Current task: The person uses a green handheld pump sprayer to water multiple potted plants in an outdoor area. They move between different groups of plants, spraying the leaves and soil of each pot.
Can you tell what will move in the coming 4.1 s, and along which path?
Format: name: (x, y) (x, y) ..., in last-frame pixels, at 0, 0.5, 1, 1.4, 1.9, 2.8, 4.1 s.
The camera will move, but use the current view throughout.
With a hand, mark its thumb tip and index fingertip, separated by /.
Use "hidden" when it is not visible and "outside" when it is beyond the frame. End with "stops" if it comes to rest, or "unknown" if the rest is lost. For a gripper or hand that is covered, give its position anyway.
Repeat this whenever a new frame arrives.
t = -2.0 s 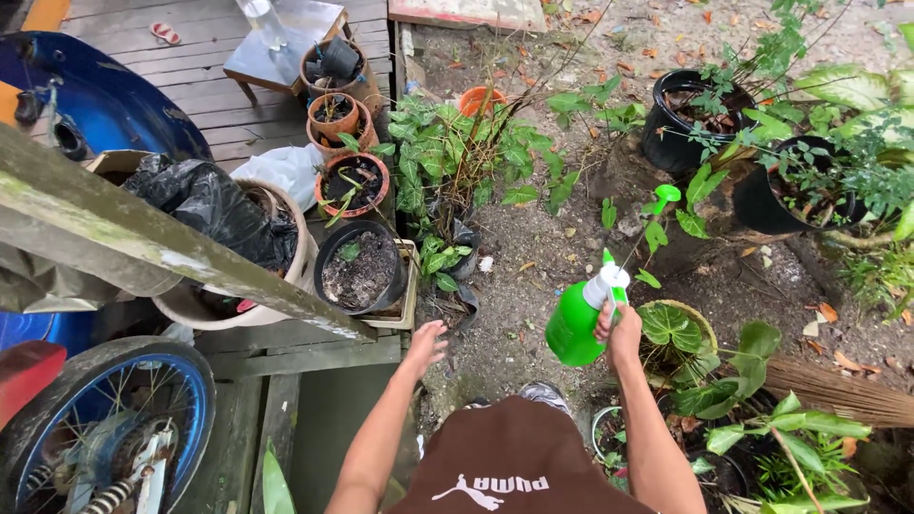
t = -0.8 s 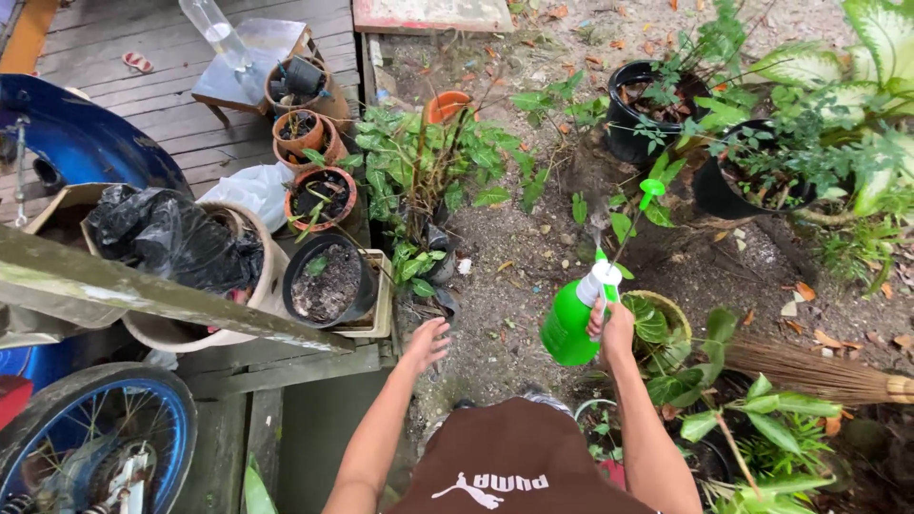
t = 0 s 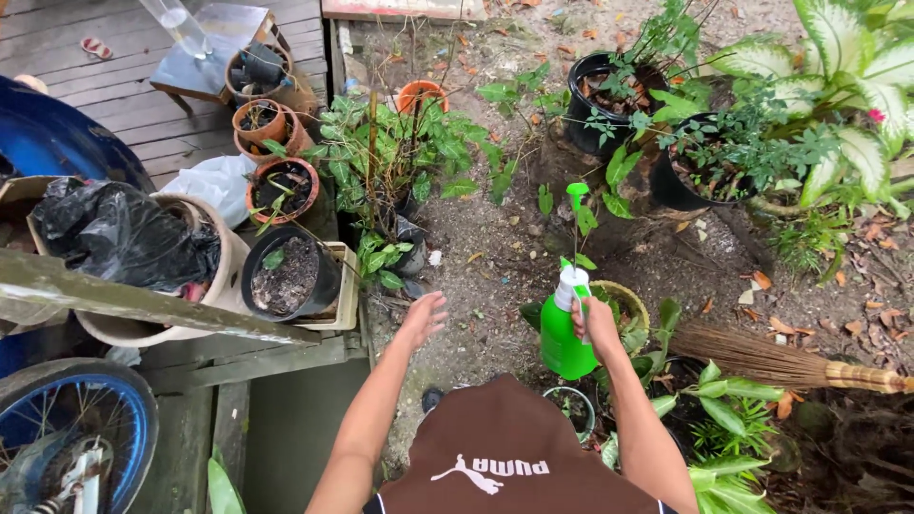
green pump sprayer: (568, 330) (576, 302) (605, 290) (627, 306) (607, 302) (597, 225) (638, 266)
left hand: (437, 294)/(441, 292) (433, 301)/(437, 298) (439, 298)/(443, 296) (469, 290)/(470, 291) (480, 251)/(483, 254) (461, 222)/(466, 227) (579, 244)/(582, 257)
right hand: (581, 298)/(574, 308) (612, 290)/(596, 296) (647, 271)/(630, 277) (674, 294)/(656, 298) (651, 298)/(633, 298) (636, 249)/(619, 243) (700, 293)/(671, 285)

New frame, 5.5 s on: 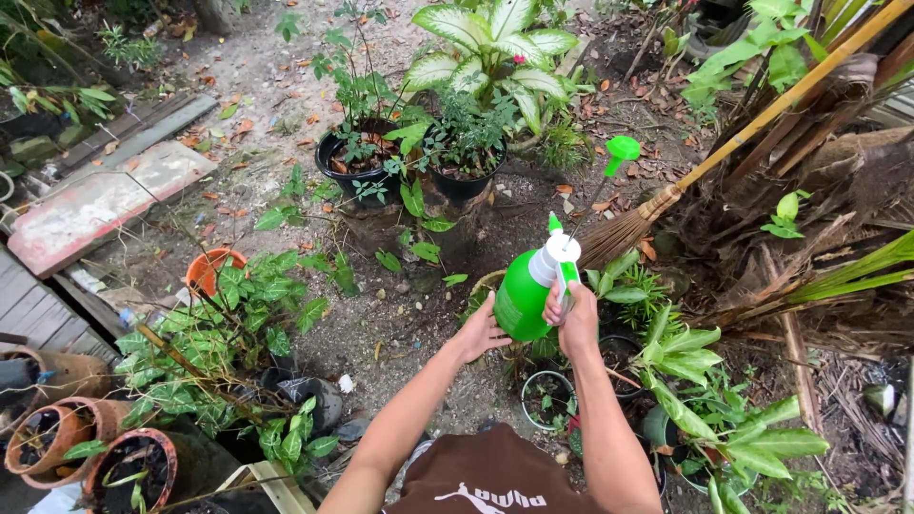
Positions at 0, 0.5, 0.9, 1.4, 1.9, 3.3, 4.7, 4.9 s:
green pump sprayer: (530, 291) (510, 291) (480, 271) (448, 261) (433, 253) (429, 274) (523, 297) (533, 305)
left hand: (495, 291)/(506, 303) (482, 289)/(493, 303) (455, 268)/(469, 284) (426, 252)/(441, 270) (409, 247)/(422, 265) (411, 270)/(425, 286) (496, 293)/(501, 308) (504, 298)/(511, 315)
right hand: (568, 282)/(553, 293) (541, 280)/(528, 289) (506, 259)/(492, 268) (472, 252)/(455, 259) (455, 245)/(441, 252) (444, 270)/(427, 286) (557, 289)/(540, 305) (567, 299)/(553, 311)

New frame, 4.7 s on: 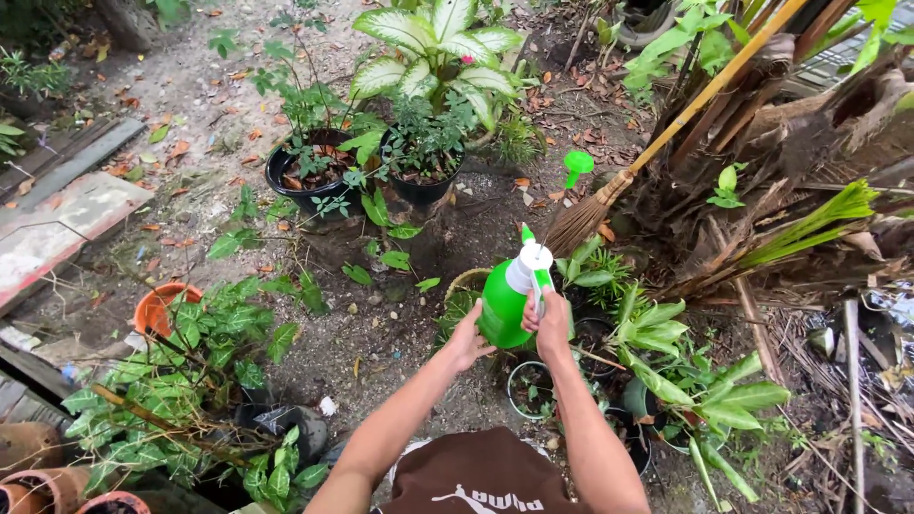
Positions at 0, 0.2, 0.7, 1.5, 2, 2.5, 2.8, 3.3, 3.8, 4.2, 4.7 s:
green pump sprayer: (510, 298) (519, 305) (538, 329) (516, 316) (513, 323) (532, 304) (531, 297) (526, 291) (514, 288) (497, 291) (457, 295)
left hand: (481, 298)/(487, 312) (490, 302)/(497, 316) (489, 203)/(508, 192) (545, 265)/(546, 263) (542, 264)/(549, 259) (488, 268)/(491, 255) (510, 287)/(506, 271) (503, 283)/(501, 264) (492, 279)/(487, 261) (477, 288)/(468, 269) (434, 296)/(423, 280)
right hand: (543, 288)/(529, 306) (554, 296)/(542, 309) (525, 320)/(540, 339) (501, 315)/(521, 329) (505, 316)/(523, 334) (564, 292)/(555, 306) (573, 282)/(556, 302) (570, 271)/(553, 292) (555, 263)/(538, 285) (530, 263)/(519, 287) (476, 267)/(471, 286)

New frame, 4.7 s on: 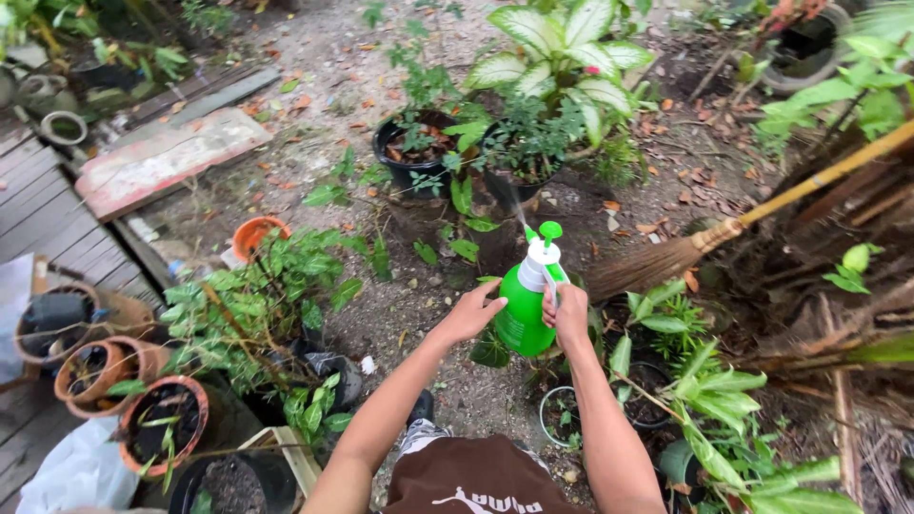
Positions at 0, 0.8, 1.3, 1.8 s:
green pump sprayer: (528, 304) (471, 291) (472, 281) (495, 280)
left hand: (507, 298)/(498, 280) (446, 285)/(443, 270) (450, 270)/(450, 256) (472, 264)/(479, 250)
right hand: (555, 282)/(544, 299) (493, 260)/(484, 279) (505, 254)/(491, 269) (528, 259)/(514, 270)

